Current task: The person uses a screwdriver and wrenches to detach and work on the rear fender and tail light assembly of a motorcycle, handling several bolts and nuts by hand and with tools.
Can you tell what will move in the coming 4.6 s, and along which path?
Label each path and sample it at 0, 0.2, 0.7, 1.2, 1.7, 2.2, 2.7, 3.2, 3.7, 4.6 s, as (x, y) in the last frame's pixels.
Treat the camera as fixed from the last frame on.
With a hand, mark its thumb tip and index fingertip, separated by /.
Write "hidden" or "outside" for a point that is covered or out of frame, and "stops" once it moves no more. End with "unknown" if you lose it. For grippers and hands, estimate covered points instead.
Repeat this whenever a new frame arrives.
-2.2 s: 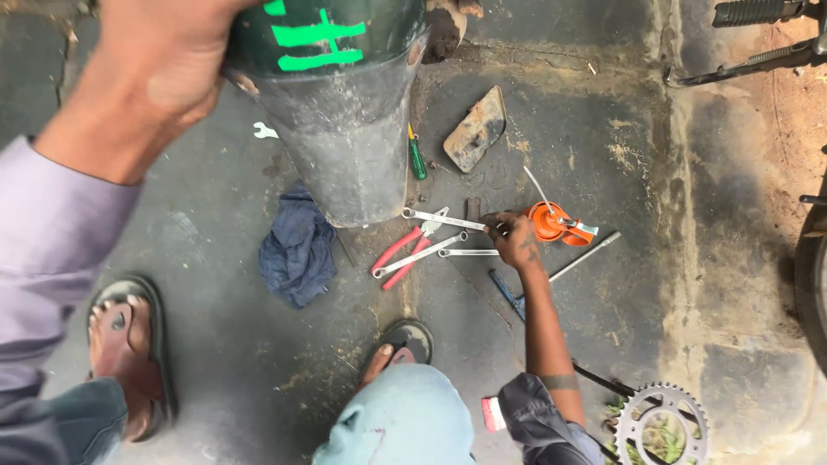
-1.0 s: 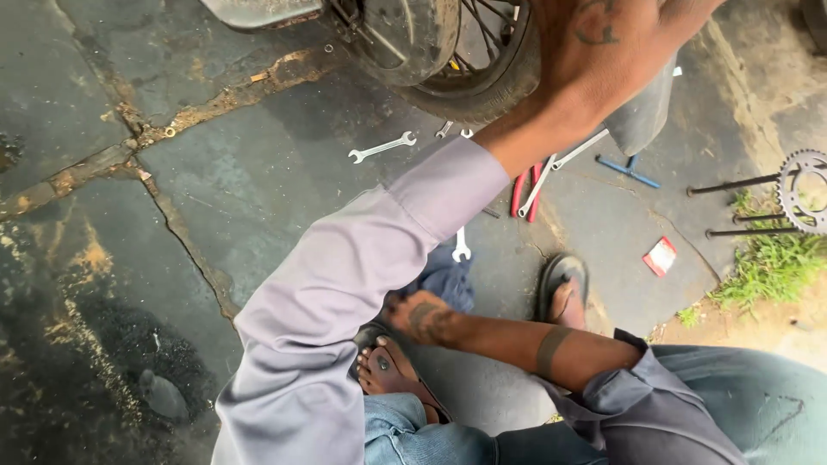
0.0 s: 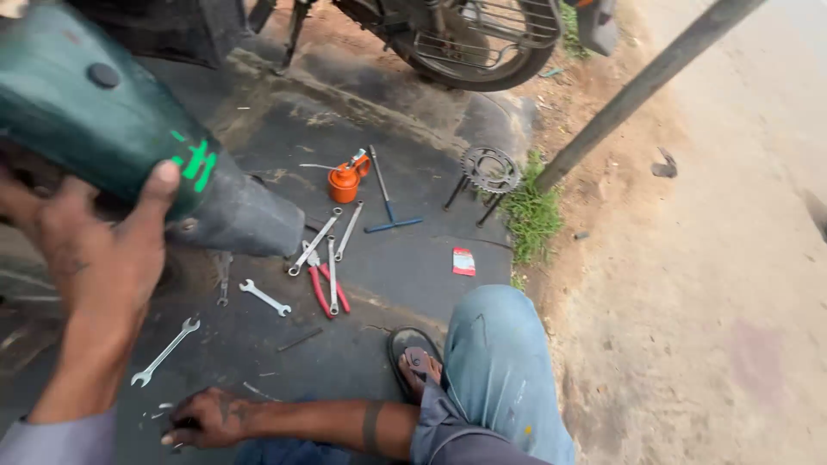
large open-ended wrench: (168, 421) (233, 347) (418, 135) (420, 131) (418, 116) (424, 132) (406, 107) hidden hidden (428, 150)
left hand: (239, 169)/(190, 141) (485, 180)/(455, 118) (379, 127)/(381, 88) (395, 123)/(385, 83) (394, 114)/(375, 72) (413, 121)/(359, 17) (406, 115)/(360, 37) (390, 86)/(370, 58) (382, 98)/(361, 63) (384, 107)/(383, 88)
right hand: (198, 409)/(202, 405) (283, 326)/(281, 322) (421, 146)/(429, 134) (419, 141)/(424, 136) (417, 119)/(426, 115) (414, 128)/(430, 111) (441, 159)/(452, 115) outside (352, 60)/(365, 59) (419, 158)/(416, 139)

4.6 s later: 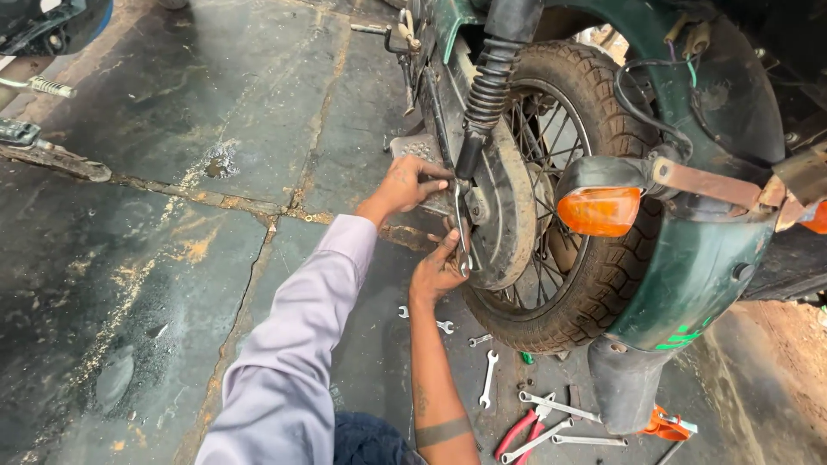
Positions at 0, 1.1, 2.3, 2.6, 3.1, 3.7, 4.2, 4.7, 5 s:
large open-ended wrench: (461, 226) (480, 217) (372, 325) stops
right hand: (453, 232)/(458, 218) (483, 219)/(477, 216) (454, 211)/(437, 203) (451, 203)/(439, 197) (448, 203)/(433, 199) stops

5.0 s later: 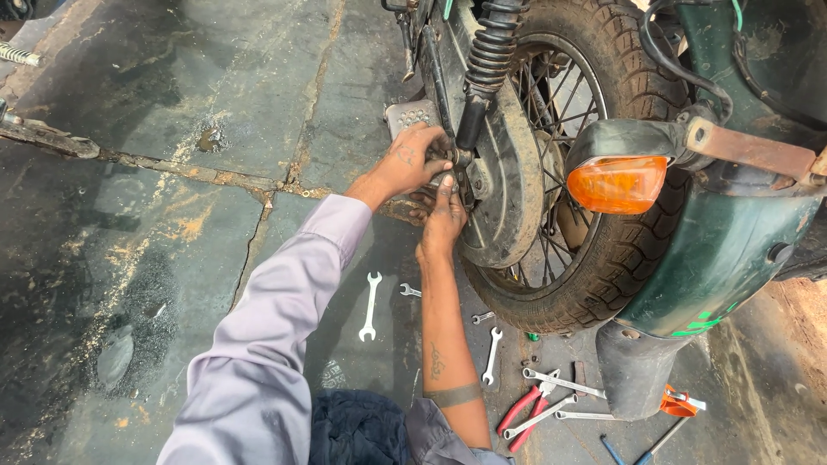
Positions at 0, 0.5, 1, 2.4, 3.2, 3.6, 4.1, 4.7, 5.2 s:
green and yellow screwdriver: (531, 337) (531, 337) (531, 337) (531, 337) (531, 337) (531, 337) (531, 337) (511, 339) (493, 341)
perforated metal footrest plate: (412, 123) (410, 121) (409, 123) (417, 125) (322, 232) (284, 248) (235, 268) stops
left hand: (450, 165)/(442, 149) (451, 163)/(442, 144) (452, 162)/(442, 145) (446, 158)/(441, 144) (333, 242)/(288, 217) (318, 229)/(285, 210) (391, 200)/(376, 194) (399, 158)/(382, 155) (432, 214)/(429, 188)
right hand: (448, 177)/(430, 177) (448, 177)/(429, 178) (447, 178)/(427, 179) (450, 177)/(435, 174) (339, 264)/(333, 261) (295, 307)/(289, 307) (292, 310)/(288, 319) (529, 327)/(538, 317) (482, 337)/(481, 339)

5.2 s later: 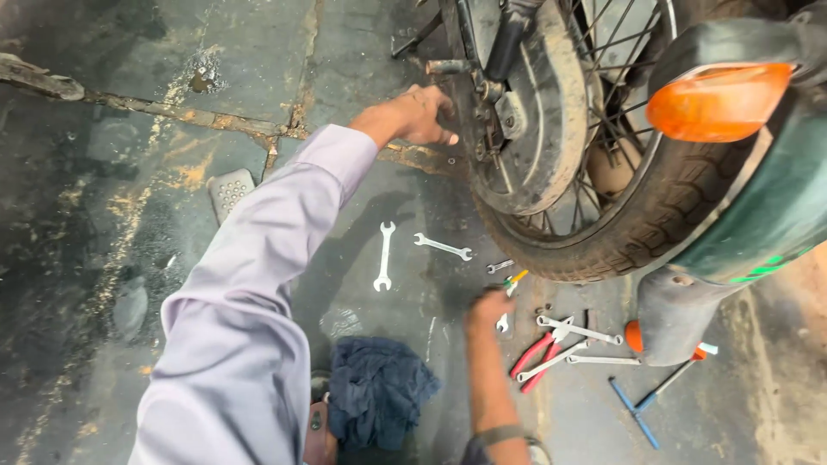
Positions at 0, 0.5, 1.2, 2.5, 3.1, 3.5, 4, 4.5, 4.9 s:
green and yellow screwdriver: (514, 282) (496, 210) (514, 220) (525, 207) (528, 171) (522, 139) (544, 41) (528, 54) outside
left hand: (454, 143)/(451, 114) (475, 129)/(466, 126) (505, 146)/(497, 146) (486, 123)/(469, 124) (482, 146)/(449, 48) (488, 146)/(450, 48) (480, 110)/(436, 64) (492, 99)/(449, 51) (486, 67)/(464, 9)
right hand: (497, 278)/(494, 280) (477, 230)/(499, 208) (512, 244)/(531, 228) (529, 221)/(547, 208) (576, 143)/(542, 155) (582, 97)/(558, 152) (537, 27)/(564, 24) (762, 277)/(754, 236) (679, 286)/(712, 244)

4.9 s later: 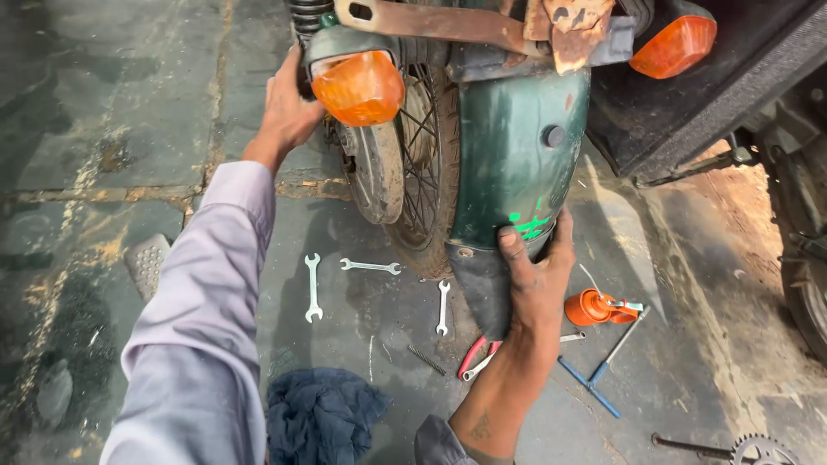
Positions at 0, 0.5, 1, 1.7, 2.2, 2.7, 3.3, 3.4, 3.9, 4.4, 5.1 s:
large open-ended wrench: (313, 287) (313, 287) (337, 266) (423, 223) (502, 184) (538, 92) (506, 86) (506, 85) (492, 82) (505, 92) (526, 110)
left hand: (339, 90)/(308, 48) (328, 76)/(302, 53) (363, 59)/(355, 31) unknown
right hand: (500, 229)/(539, 189) (551, 265)/(528, 269) (301, 322)/(304, 301) (415, 327)/(408, 313) (484, 195)/(488, 189) (516, 116)/(528, 103) (516, 82)/(514, 79) (520, 83)/(513, 85) (510, 75)/(500, 75) (477, 43)/(479, 41) (519, 146)/(522, 123)

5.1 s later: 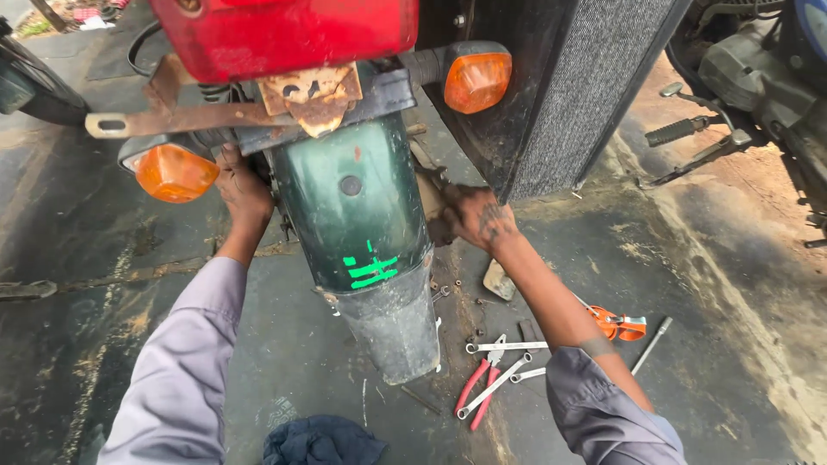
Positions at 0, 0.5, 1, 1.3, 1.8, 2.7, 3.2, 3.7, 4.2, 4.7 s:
large open-ended wrench: (435, 178) (431, 168) (425, 162) (424, 165) (449, 153) (428, 145) (432, 155) (438, 168) (443, 149) (424, 155)
green and yellow screwdriver: hidden hidden hidden hidden hidden hidden hidden hidden (294, 241) (278, 229)
left hand: (224, 142)/(250, 162) (232, 145)/(263, 171) (229, 156)/(256, 175) (225, 153)/(254, 170) (252, 161)/(274, 177) (253, 170)/(272, 192) (263, 166)/(277, 188) (243, 172)/(265, 195) (297, 242)/(303, 233) (287, 220)/(284, 200)
right hand: (445, 207)/(447, 187) (436, 166)/(444, 165) (428, 195)/(422, 181) (436, 209)/(434, 200) (467, 153)/(471, 148) (439, 119)/(442, 113) (439, 165)/(443, 167) (461, 157)/(461, 149) (460, 132)/(464, 128) (433, 137)/(432, 144)

